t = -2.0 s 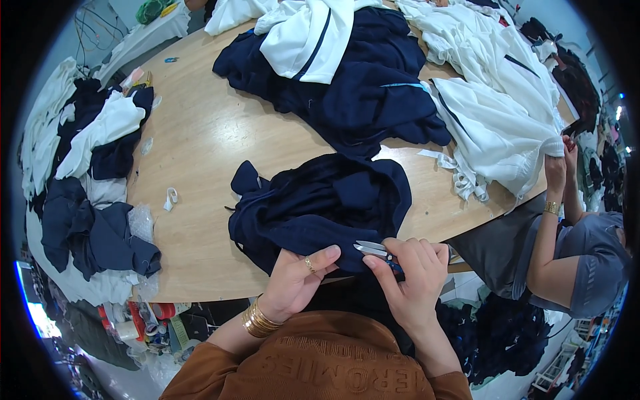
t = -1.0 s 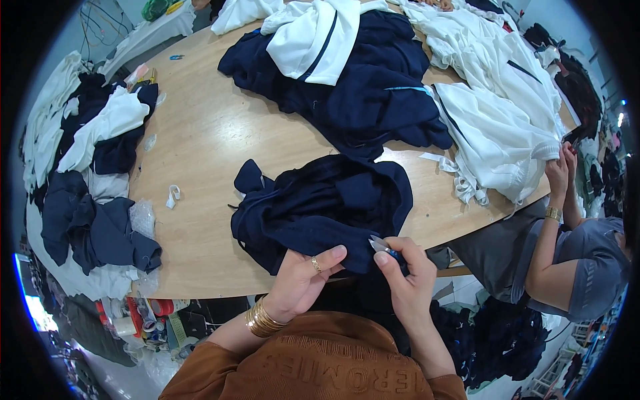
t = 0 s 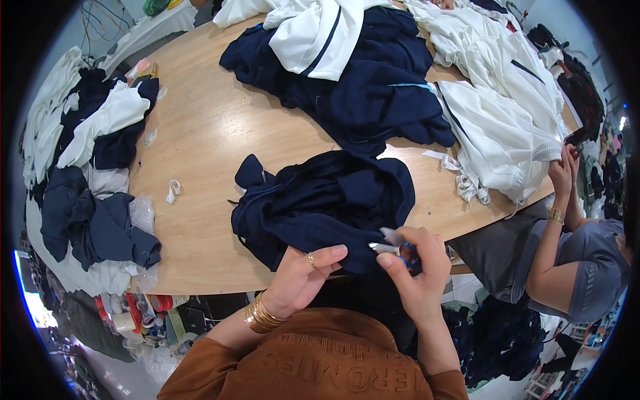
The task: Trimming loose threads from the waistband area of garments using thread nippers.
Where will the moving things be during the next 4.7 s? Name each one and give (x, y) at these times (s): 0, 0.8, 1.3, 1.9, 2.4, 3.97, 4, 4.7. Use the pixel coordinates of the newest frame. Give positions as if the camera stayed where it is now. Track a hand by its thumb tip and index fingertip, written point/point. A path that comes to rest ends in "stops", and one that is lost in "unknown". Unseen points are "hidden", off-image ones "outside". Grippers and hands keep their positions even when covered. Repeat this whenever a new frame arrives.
navy blue pants: (323, 210) (320, 221) (324, 221) (317, 219) (321, 217) (353, 222) (354, 222) (328, 219)
blue-handled thread nippers: (397, 250) (399, 170) (392, 179) (331, 211) (450, 217) hidden hidden (403, 252)
left hand: (338, 247)/(343, 228) (286, 181)/(279, 171) (313, 199)/(311, 178) (309, 241)/(308, 227) (287, 220)/(285, 209) (182, 167)/(182, 176) (182, 167)/(181, 176) (245, 229)/(247, 221)
right hand: (378, 255)/(394, 240) (387, 168)/(398, 165) (377, 179)/(381, 170) (323, 217)/(325, 205) (431, 217)/(431, 218) (527, 191)/(522, 186) (527, 191)/(522, 186) (403, 250)/(398, 228)

